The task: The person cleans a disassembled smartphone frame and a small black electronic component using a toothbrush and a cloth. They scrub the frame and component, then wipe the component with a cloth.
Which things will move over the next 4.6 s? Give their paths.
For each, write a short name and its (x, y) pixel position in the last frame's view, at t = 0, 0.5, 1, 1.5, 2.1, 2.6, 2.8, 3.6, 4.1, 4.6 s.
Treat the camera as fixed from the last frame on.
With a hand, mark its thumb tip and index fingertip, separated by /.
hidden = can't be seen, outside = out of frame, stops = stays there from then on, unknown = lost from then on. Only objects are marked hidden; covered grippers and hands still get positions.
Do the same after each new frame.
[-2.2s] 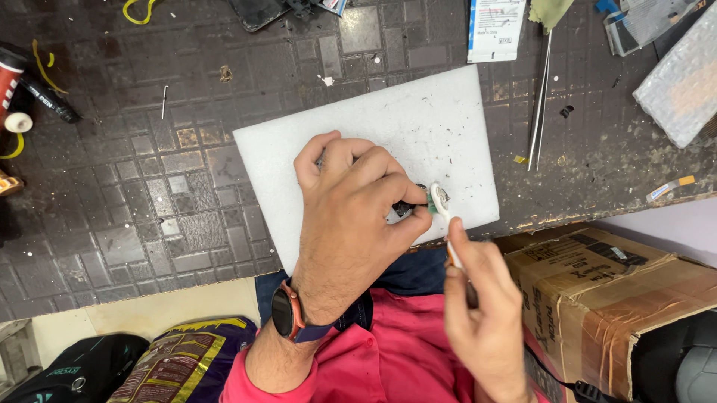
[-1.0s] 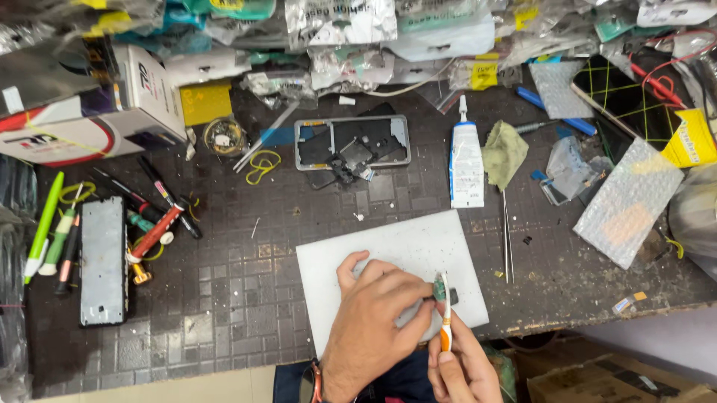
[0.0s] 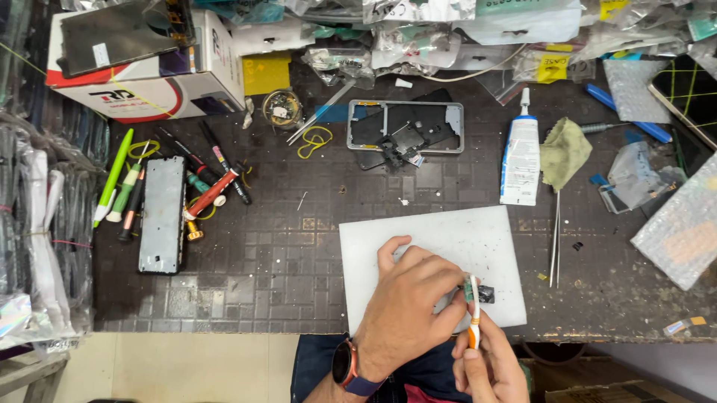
white and orange toothbrush: (474, 332) (496, 337) (490, 324) (496, 323) (489, 324) (489, 316) (490, 318) (483, 319) (484, 321) (495, 324)
small black electronic component: (481, 294) (472, 281) stops
left hand: (462, 301)/(464, 289) (461, 293)/(465, 276) (459, 286)/(453, 247) (459, 286)/(447, 264) (459, 290)/(444, 272) stops
right hand: (468, 353)/(471, 311) (496, 360)/(507, 320) (495, 350)/(495, 307) (502, 355)/(498, 305) (495, 358)/(492, 308) (496, 354)/(491, 306) (500, 357)/(492, 309) (497, 358)/(491, 307) (499, 355)/(491, 306) (503, 357)/(495, 306)

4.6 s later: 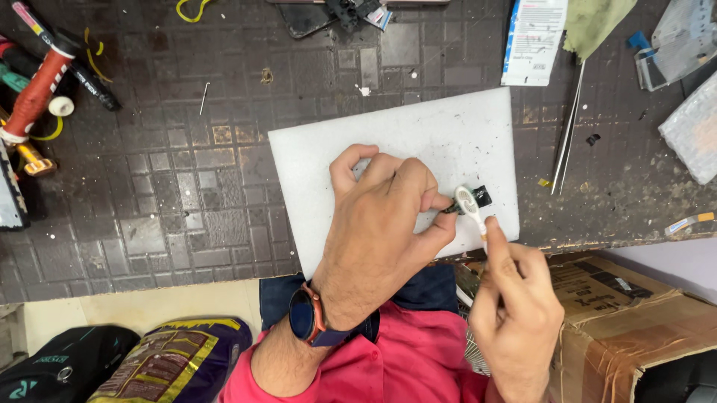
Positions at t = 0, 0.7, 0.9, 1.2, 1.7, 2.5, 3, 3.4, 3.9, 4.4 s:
white and orange toothbrush: (485, 241) (471, 247) (465, 246) (493, 265) (488, 250) (478, 246) (522, 254) (477, 248) (496, 246) (467, 246)
right hand: (491, 275)/(489, 222) (481, 279)/(480, 222) (480, 284)/(480, 231) (492, 285)/(504, 237) (496, 280)/(498, 226) (489, 287)/(484, 226) (517, 283)/(526, 232) (492, 287)/(486, 232) (498, 272)/(505, 224) (479, 274)/(477, 225)

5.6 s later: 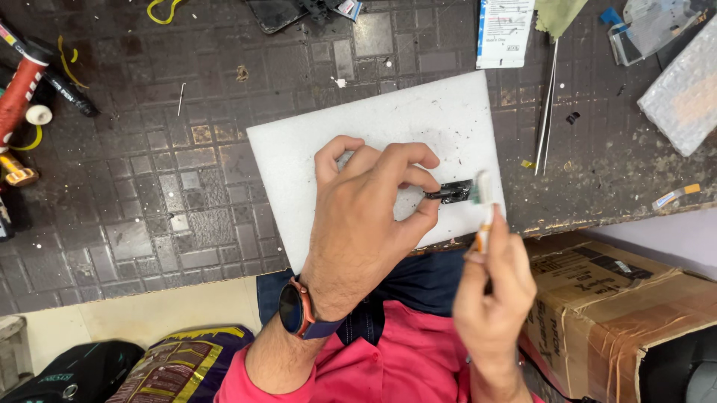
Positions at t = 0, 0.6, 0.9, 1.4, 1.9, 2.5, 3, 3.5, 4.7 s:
white and orange toothbrush: (482, 238) (454, 222) (463, 231) (472, 212) (468, 215) (466, 218) (465, 219) (465, 218) (472, 240)
small black electronic component: (451, 193) (452, 190) (447, 195) (439, 197) (436, 201) (437, 204) (436, 201) (443, 199) (454, 193)
left hand: (433, 196)/(429, 165) (428, 196)/(416, 165) (431, 198)/(415, 161) (432, 205)/(412, 166) (434, 206)/(414, 168) (437, 206)/(407, 153) (436, 205)/(396, 160) (432, 202)/(395, 167) (432, 197)/(421, 172)
right hand: (481, 254)/(496, 206) (459, 260)/(463, 210) (462, 260)/(474, 211) (469, 247)/(482, 201) (469, 244)/(475, 204) (468, 240)/(472, 200) (468, 242)/(472, 206) (467, 245)/(473, 204) (474, 264)/(472, 214)

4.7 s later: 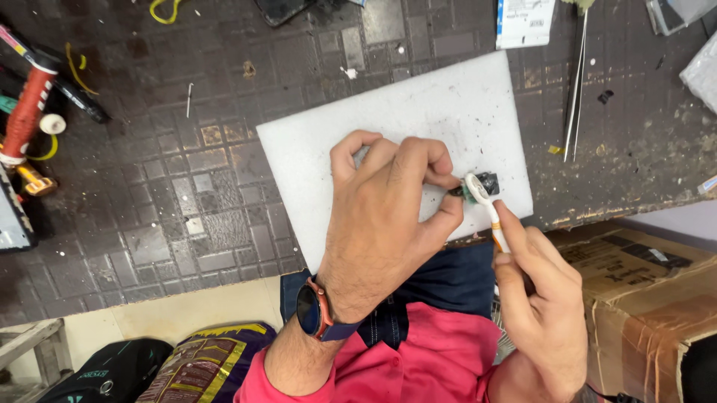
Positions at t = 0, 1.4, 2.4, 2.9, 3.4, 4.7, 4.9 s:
white and orange toothbrush: (499, 235) (645, 165) (525, 122) (516, 129) (523, 130) (499, 140) (513, 136)
small black electronic component: (478, 186) (482, 173) (494, 162) (496, 171) (493, 171) (488, 169) (486, 171)
left hand: (454, 191)/(441, 164) (459, 184)/(456, 143) (467, 188)/(457, 138) (466, 183)/(457, 152) (464, 182)/(455, 154) (458, 184)/(451, 155) (457, 182)/(448, 159)
right hand: (501, 260)/(497, 207) (628, 175)/(619, 161) (529, 105)/(556, 91) (532, 110)/(558, 99) (535, 107)/(574, 97) (515, 109)/(554, 102) (516, 106)/(556, 100)

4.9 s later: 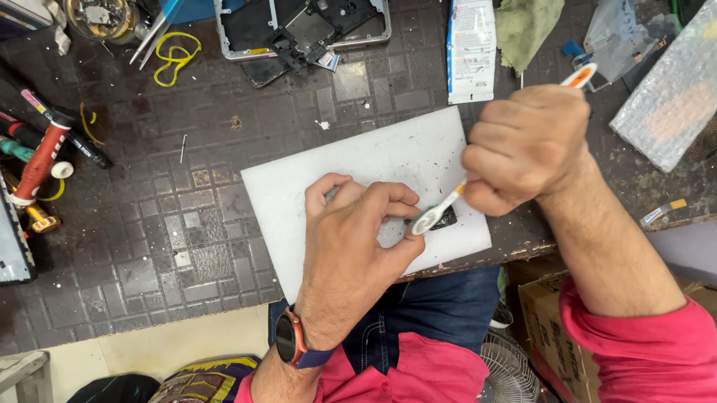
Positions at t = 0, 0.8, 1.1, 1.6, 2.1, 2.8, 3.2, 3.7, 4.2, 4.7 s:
white and orange toothbrush: (462, 188) (447, 190) (446, 191) (460, 187) (446, 218) (431, 252) (465, 278) (463, 283) (433, 282) (535, 260)
small black electronic component: (438, 219) (437, 218) (437, 218) (438, 219) (430, 224) (433, 225) (425, 214) (419, 212) (425, 208) (421, 207)
left hand: (414, 228)/(405, 209) (416, 230)/(405, 211) (415, 229)/(406, 211) (414, 229)/(405, 211) (410, 229)/(400, 213) (415, 233)/(404, 213) (410, 228)/(397, 209) (397, 218)/(389, 183) (403, 222)/(391, 195) (400, 223)/(390, 189)
right hand: (463, 163)/(494, 159) (458, 164)/(490, 159) (459, 162)/(492, 161) (470, 161)/(502, 158) (698, 153)/(673, 133) (449, 301)/(441, 249) (467, 289)/(476, 241) (465, 290)/(473, 242) (439, 299)/(434, 244) (530, 263)/(546, 237)

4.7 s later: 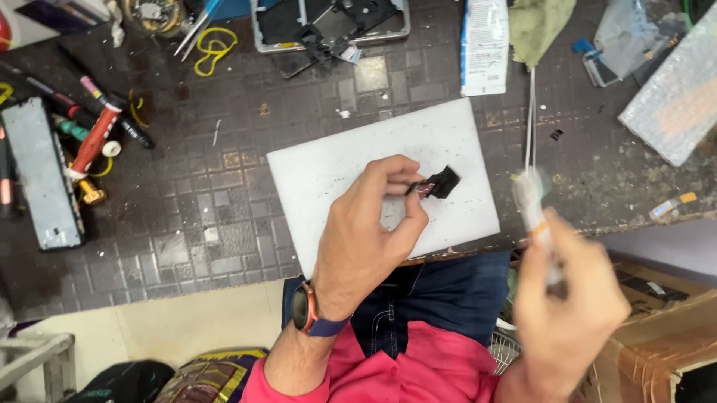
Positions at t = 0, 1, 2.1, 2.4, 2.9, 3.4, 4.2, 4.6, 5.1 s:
white and orange toothbrush: (542, 235) (586, 138) stops
small black electronic component: (437, 184) (436, 215) (428, 209) (429, 210) (428, 211) (428, 208) (428, 209) (427, 207) (412, 213)
long metal tweezers: (531, 121) (540, 134) (524, 220) (523, 223) (522, 222) (520, 223) (518, 225) (531, 225) (573, 207)
left hand: (416, 199)/(408, 166) (428, 213)/(425, 186) (425, 208)/(433, 185) (425, 208)/(430, 183) (427, 211)/(433, 186) (424, 211)/(430, 185) (422, 212)/(424, 183) (419, 214)/(429, 187) (399, 215)/(411, 204)
right hand: (539, 245)/(554, 218) (554, 164)/(556, 150) (502, 220)/(511, 216) (501, 219)/(511, 219) (498, 217)/(511, 217) (492, 218)/(508, 219) (489, 217)/(507, 222) (508, 221)/(525, 218) (555, 216)/(540, 212)

